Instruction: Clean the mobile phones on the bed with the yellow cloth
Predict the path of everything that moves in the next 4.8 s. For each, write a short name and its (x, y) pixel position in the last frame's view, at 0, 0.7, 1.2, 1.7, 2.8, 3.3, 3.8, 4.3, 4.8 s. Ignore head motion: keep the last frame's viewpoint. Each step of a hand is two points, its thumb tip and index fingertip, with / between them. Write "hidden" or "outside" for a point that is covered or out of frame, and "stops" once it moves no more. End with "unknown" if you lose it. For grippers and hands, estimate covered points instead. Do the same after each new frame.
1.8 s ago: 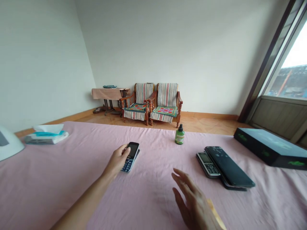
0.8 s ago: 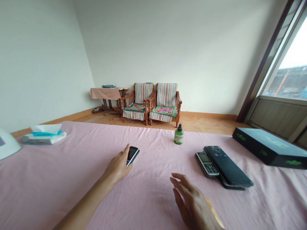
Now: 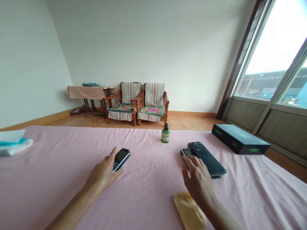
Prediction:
dark blue keypad phone: (119, 159) (118, 162) (120, 162) (107, 174) stops
silver and black keypad phone: (188, 155) (187, 157) (187, 158) (184, 163) (129, 153) (119, 160) (121, 160) stops
left hand: (121, 165)/(115, 147) (123, 173)/(119, 151) (126, 173)/(121, 150) (118, 151)/(123, 152) (112, 150)/(124, 149) (112, 151)/(122, 150) (114, 151)/(124, 149) (114, 151)/(122, 149) (114, 150)/(121, 149)
right hand: (185, 165)/(182, 159) (187, 166)/(187, 161) (187, 165)/(190, 165) (182, 166)/(186, 170) (130, 154)/(131, 159) (120, 158)/(125, 156) (119, 168)/(124, 157) (123, 173)/(125, 160) (186, 164)/(186, 162)

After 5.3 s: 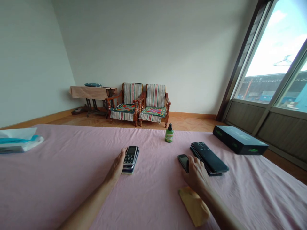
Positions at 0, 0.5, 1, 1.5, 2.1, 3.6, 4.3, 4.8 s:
silver and black keypad phone: (130, 156) (130, 156) (130, 156) (130, 156) (130, 156) (130, 156) (130, 153) (144, 155)
small black touchscreen phone: (185, 163) (154, 162) (126, 157) (128, 155) (131, 152) (123, 150) (113, 148) (116, 148)
left hand: (123, 148)/(129, 147) (120, 149)/(129, 147) (119, 149)/(132, 146) (130, 152)/(130, 145) (123, 149)/(129, 146) (127, 152)/(121, 145) (119, 149)/(113, 144) (123, 151)/(114, 143)
right hand: (186, 168)/(188, 157) (157, 167)/(158, 156) (130, 153)/(135, 147) (133, 175)/(132, 157) (135, 167)/(135, 147) (141, 165)/(137, 158) (126, 166)/(125, 154) (142, 159)/(145, 152)

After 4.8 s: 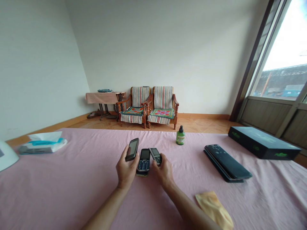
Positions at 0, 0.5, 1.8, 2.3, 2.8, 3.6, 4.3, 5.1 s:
silver and black keypad phone: (156, 157) (161, 157) (159, 154) (153, 154) (153, 155) (144, 155) stops
small black touchscreen phone: (132, 149) (147, 157) (142, 158) (139, 162) stops
left hand: (137, 153)/(129, 145) (149, 163)/(142, 150) (137, 154)/(139, 152) (135, 153)/(138, 150) (138, 154)/(140, 151) (138, 154)/(144, 151) (135, 152)/(143, 150) (139, 154)/(145, 154)
right hand: (155, 161)/(157, 154) (160, 161)/(161, 154) (157, 157)/(159, 152) (153, 157)/(152, 154) (152, 157)/(153, 153) (142, 155)/(147, 154) (147, 165)/(147, 155) (149, 166)/(148, 156)

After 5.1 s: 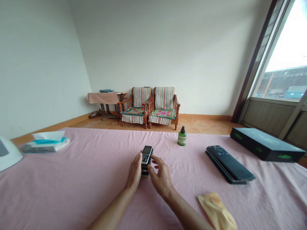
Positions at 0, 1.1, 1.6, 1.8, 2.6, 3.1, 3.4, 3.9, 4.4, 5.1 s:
dark smartphone with rear camera lenses: (231, 163) (226, 158) (227, 160) (227, 160) (176, 160) (170, 166) (167, 165) (167, 164) (164, 153) (164, 153)
black smartphone: hidden hidden hidden hidden (229, 163) (229, 163) (229, 163) (229, 163) (226, 160) (219, 158)
left hand: (141, 153)/(147, 153) (166, 184)/(170, 184) (166, 181)/(170, 183) (167, 181)/(170, 183) (166, 193)/(164, 194) (170, 194)/(172, 187) (168, 190)/(172, 183) (165, 183)/(163, 189) (164, 179)/(165, 186) (164, 180)/(164, 187)
right hand: (151, 166)/(150, 156) (226, 164)/(235, 159) (225, 165)/(237, 158) (226, 166)/(238, 159) (178, 167)/(184, 156) (181, 171)/(178, 162) (177, 170)/(170, 164) (174, 173)/(166, 166) (216, 159)/(219, 150) (217, 162)/(228, 155)

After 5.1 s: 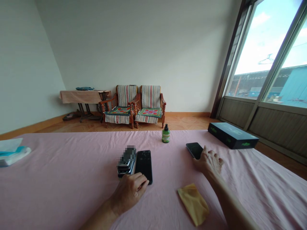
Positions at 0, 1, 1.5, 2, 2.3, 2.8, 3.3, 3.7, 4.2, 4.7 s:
black smartphone: (198, 152) (150, 165) (149, 167) (149, 167) (152, 163) (150, 175) (148, 172) (144, 168) stops
left hand: (146, 181)/(146, 188) (149, 171)/(148, 174) (146, 167)/(146, 177) (148, 170)/(147, 179) (146, 175)/(145, 181) (142, 176)/(144, 179) (141, 176)/(145, 178) (141, 177)/(145, 180) (145, 181)/(149, 182) (141, 185)/(149, 183)
right hand: (196, 156)/(205, 148) (154, 174)/(158, 152) (154, 178)/(156, 154) (156, 177)/(158, 154) (153, 175)/(161, 155) (155, 171)/(159, 156) (153, 193)/(150, 175) (151, 185)/(149, 167) (185, 157)/(184, 151) (196, 160)/(204, 152)

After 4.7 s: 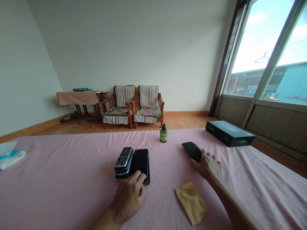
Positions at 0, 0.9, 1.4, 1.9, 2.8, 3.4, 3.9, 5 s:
blue-edged black smartphone: (194, 152) (152, 160) (138, 165) stops
black smartphone: hidden (200, 157) (200, 157) (200, 157) (200, 157) (195, 153) (165, 152) (139, 166)
left hand: (139, 186)/(146, 184) (124, 171)/(125, 164) (110, 167)/(111, 158) (125, 187)/(127, 185) (127, 185)/(128, 179) (127, 186)/(129, 180) (126, 186)/(128, 181) (126, 187)/(131, 179)
right hand: (194, 159)/(202, 150) (155, 168)/(162, 154) (148, 168)/(147, 156) (157, 169)/(153, 161) (180, 158)/(179, 150) (195, 160)/(204, 152) (167, 160)/(175, 145) (168, 161)/(169, 152)

